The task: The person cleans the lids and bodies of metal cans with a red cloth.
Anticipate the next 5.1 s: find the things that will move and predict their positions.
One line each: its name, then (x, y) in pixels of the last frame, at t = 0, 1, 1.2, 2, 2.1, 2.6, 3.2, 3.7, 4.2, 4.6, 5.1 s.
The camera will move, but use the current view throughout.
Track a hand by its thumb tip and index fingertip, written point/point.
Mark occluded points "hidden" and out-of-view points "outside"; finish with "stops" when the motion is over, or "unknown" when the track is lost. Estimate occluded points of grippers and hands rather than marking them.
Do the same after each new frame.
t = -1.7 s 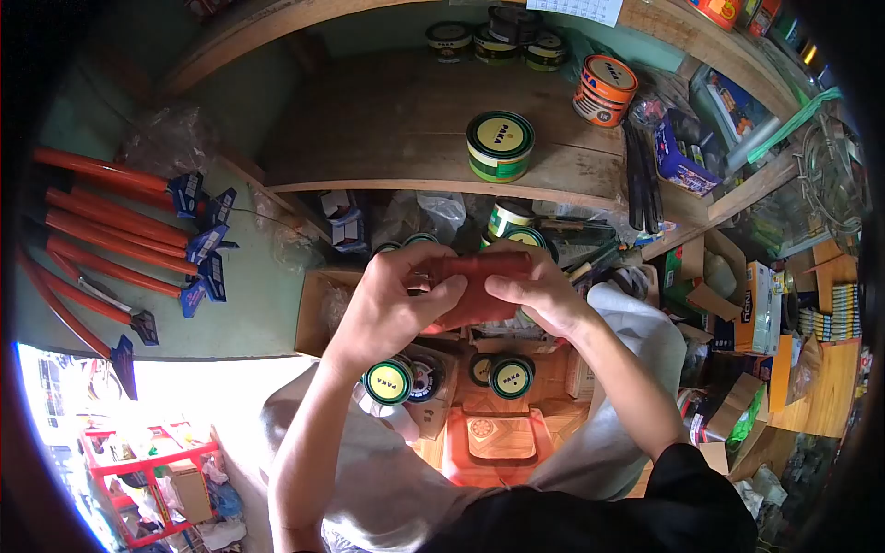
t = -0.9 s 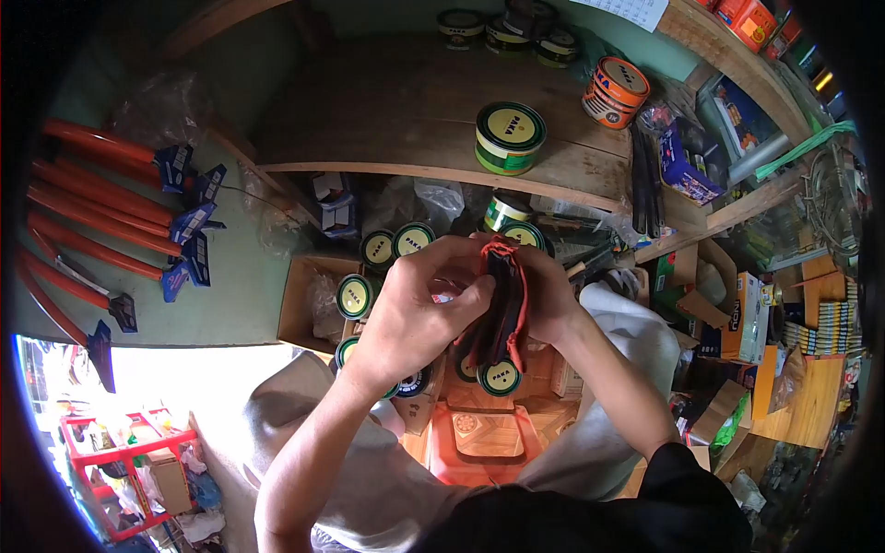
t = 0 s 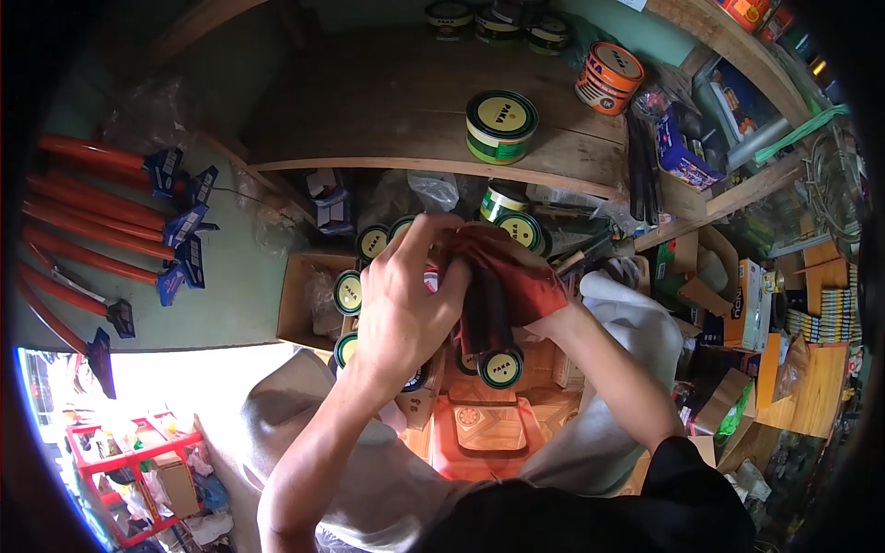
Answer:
red cloth: (501, 288) (502, 250) (511, 255) (564, 221) (582, 213) (611, 215) (506, 304) (516, 321) (476, 337) (409, 427) (406, 434)
green metal can with gold base: (501, 127) (501, 127) (501, 127) (506, 125) (499, 120) (463, 299) (477, 304) (461, 301) (427, 312) (421, 324) (424, 327)
left hand: (458, 263)/(452, 230) (469, 214)/(484, 215) (478, 221)/(485, 225) (550, 139)/(512, 90) (514, 100)/(493, 82) (394, 262)/(467, 231) (406, 267)/(487, 235) (379, 272)/(451, 237) (347, 286)/(417, 251) (337, 298)/(407, 265) (340, 302)/(412, 272)
right hand: (474, 262)/(455, 233) (505, 240)/(509, 221) (521, 232)/(514, 221) (602, 182)/(571, 186) (635, 178)/(592, 176) (675, 177)/(611, 164) (495, 315)/(524, 294) (508, 322)/(533, 300) (477, 350)/(488, 330) (412, 431)/(401, 403) (417, 449)/(399, 417)

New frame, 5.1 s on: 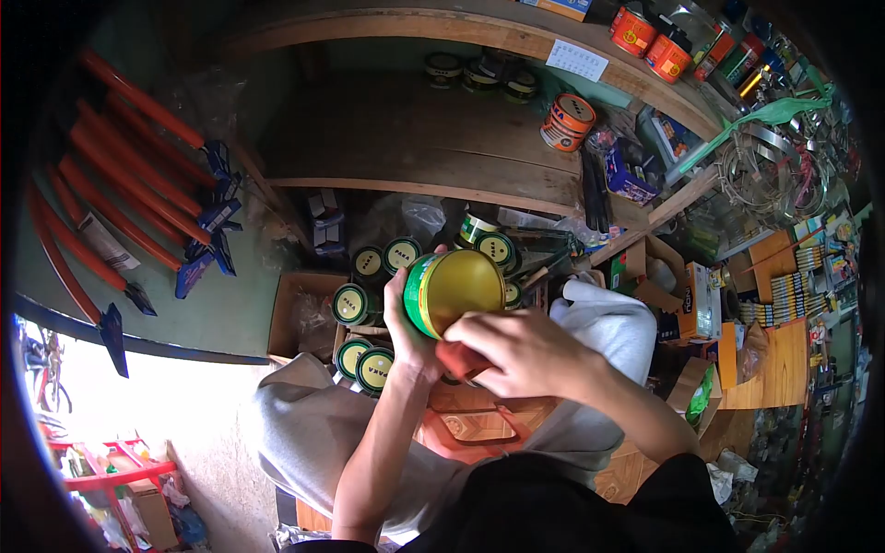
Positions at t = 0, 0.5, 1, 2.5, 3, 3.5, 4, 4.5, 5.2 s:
red cloth: (460, 358) (477, 342) (482, 324) (476, 306) (498, 291) (547, 280) (555, 286) (546, 271) (586, 314)
green metal can with gold base: (454, 294) (454, 288) (434, 283) (453, 278) (463, 280) (486, 310) (505, 274) (515, 304) (530, 308)
left hand: (397, 269)/(447, 251) (401, 264)/(450, 248) (385, 258)/(428, 238) (404, 265)/(455, 251) (420, 264)/(461, 253) (427, 249)/(475, 265) (483, 286)/(476, 258) (448, 267)/(494, 269) (447, 291)/(510, 285)
right hand: (466, 375)/(459, 339) (488, 346)/(474, 314) (492, 330)/(483, 305) (467, 325)/(478, 279) (484, 308)/(493, 259) (528, 293)/(520, 275) (536, 286)/(540, 261) (555, 261)/(526, 261) (575, 330)/(566, 294)

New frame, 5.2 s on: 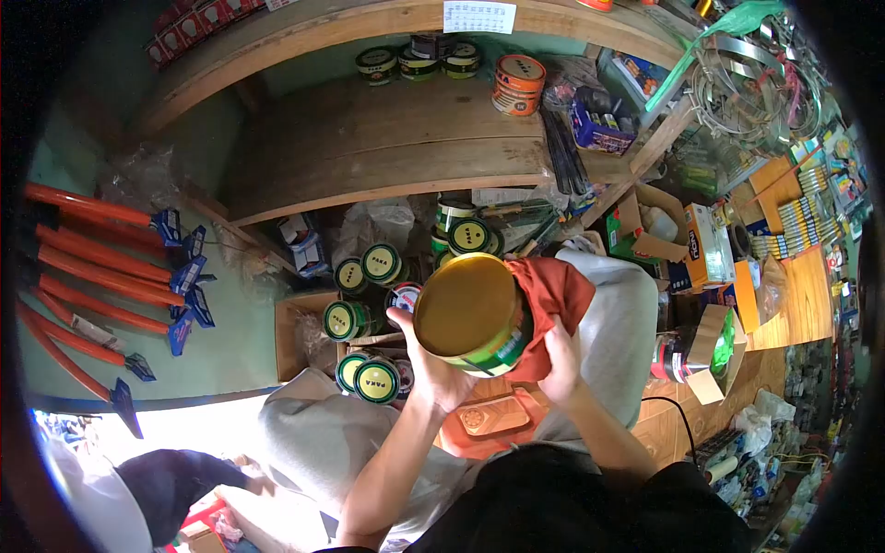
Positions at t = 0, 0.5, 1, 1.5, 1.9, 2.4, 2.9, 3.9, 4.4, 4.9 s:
red cloth: (553, 301) (551, 267) (595, 300) (541, 260) (586, 296) (492, 335) (510, 312) (518, 283) (535, 253) (501, 258)
green metal can with gold base: (472, 314) (440, 268) (461, 271) (472, 291) (455, 269) (456, 275) (459, 281) (469, 308) (486, 300) (467, 311)
left hand: (383, 311)/(466, 283) (367, 306)/(439, 246) (441, 319)/(407, 224) (496, 343)/(427, 239) (399, 297)/(443, 249) (453, 290)/(433, 262) (426, 286)/(442, 268) (430, 299)/(453, 261) (482, 304)/(447, 255) (438, 318)/(438, 257)
right hand: (541, 322)/(528, 281) (569, 283)/(543, 249) (566, 307)/(577, 270) (520, 274)/(541, 252) (586, 293)/(566, 271) (478, 347)/(502, 290) (503, 308)/(503, 295) (522, 275)/(494, 284) (536, 242)/(513, 251) (524, 252)/(489, 273)

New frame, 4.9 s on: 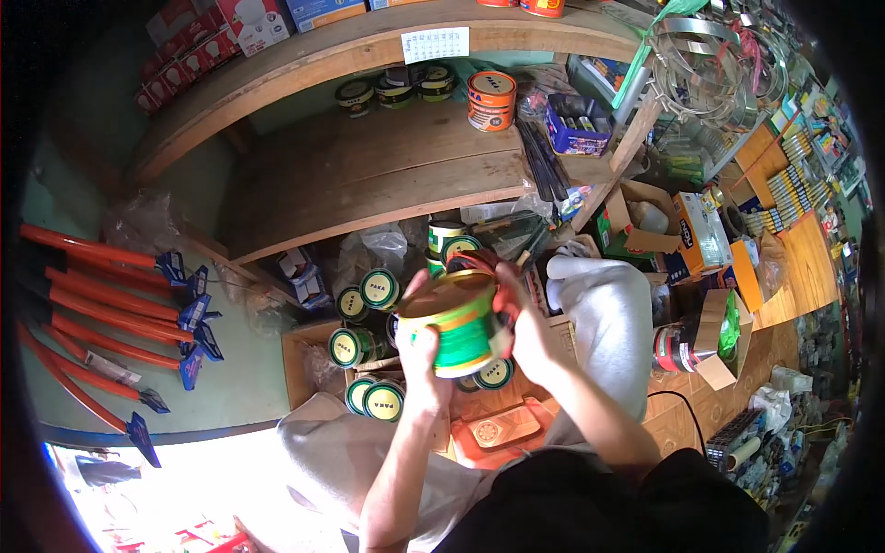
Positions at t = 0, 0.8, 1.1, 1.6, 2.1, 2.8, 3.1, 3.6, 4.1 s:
red cloth: (484, 271) (486, 310) (492, 294) (472, 279) (468, 260) (503, 296) (493, 296) (506, 270) (447, 315)
green metal can with gold base: (454, 324) (432, 310) (435, 309) (421, 315) (453, 326) (447, 300) (452, 313) (473, 328) (396, 319)
left hand: (424, 331)/(423, 276) (425, 303)/(404, 274) (396, 300)/(413, 272) (366, 311)/(415, 258) (420, 310)/(420, 281) (398, 298)/(440, 281) (413, 301)/(445, 274) (417, 315)/(456, 276) (409, 324)/(426, 295)
right hand: (504, 263)/(475, 286) (467, 324)/(475, 280) (480, 305)/(465, 301) (466, 274)/(443, 267) (469, 257)/(473, 278) (502, 300)/(487, 283) (502, 287)/(486, 270) (518, 264)/(488, 263) (429, 362)/(441, 275)

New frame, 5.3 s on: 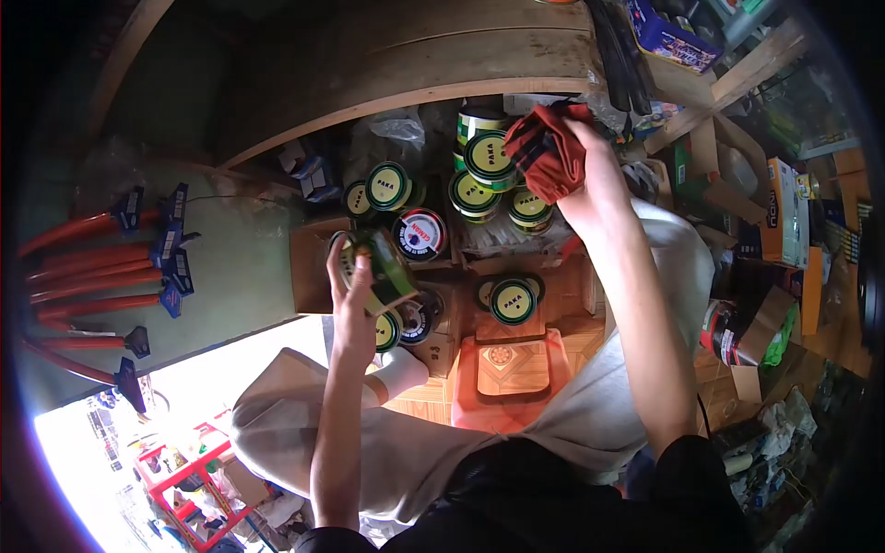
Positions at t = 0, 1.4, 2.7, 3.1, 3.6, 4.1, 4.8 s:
red cloth: (548, 151) (556, 144) (550, 142) (542, 144) (419, 204) (391, 235) (373, 217)
green metal can with gold base: (376, 271) (433, 206) (439, 164) (444, 147) (434, 151) (417, 159) (417, 159)
left hand: (359, 257)/(349, 236) (452, 227)/(432, 177) (421, 138)/(424, 142) (451, 148)/(431, 134) (356, 213)/(368, 195) (403, 271)/(388, 209) (332, 244)/(334, 210)
right hand: (570, 116)/(546, 107) (574, 111)/(569, 102) (560, 111)/(551, 101) (555, 111)/(544, 104) (439, 189)/(418, 175) (440, 167)/(378, 203) (413, 219)/(408, 186)

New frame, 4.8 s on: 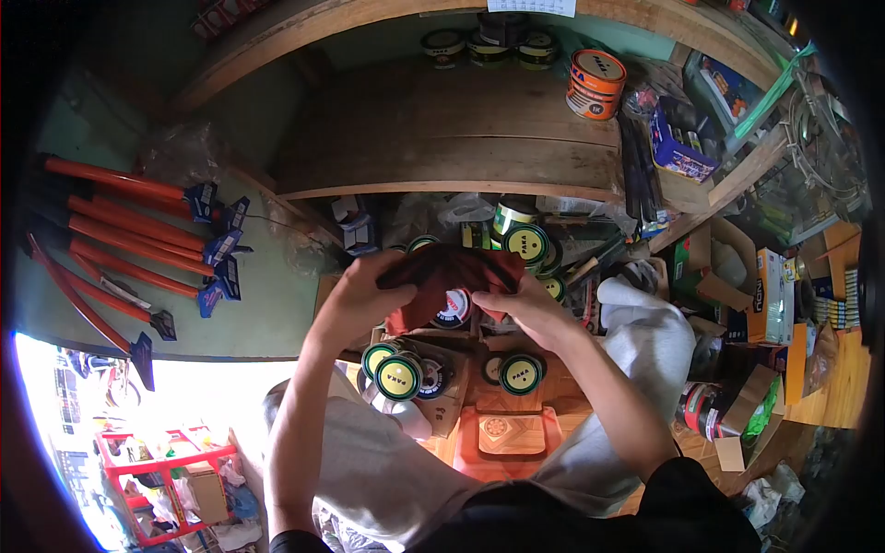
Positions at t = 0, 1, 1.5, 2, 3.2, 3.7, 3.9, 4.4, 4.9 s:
red cloth: (445, 276) (440, 274) (439, 266) (462, 281) (447, 316) (462, 308) (463, 302) (477, 291) (454, 343)
left hand: (412, 290)/(412, 264) (375, 260)/(384, 254) (381, 263)/(381, 250) (468, 292)/(462, 269) (444, 299)/(441, 286) (446, 287)/(445, 272) (445, 281)/(446, 262) (460, 321)/(454, 300) (424, 377)/(432, 365)
right hand: (478, 284)/(472, 258) (513, 256)/(501, 259) (507, 249)/(493, 243) (490, 260)/(461, 256) (466, 294)/(467, 275) (468, 286)/(472, 274) (474, 287)/(474, 272) (491, 281)/(489, 259) (517, 38)/(515, 73)

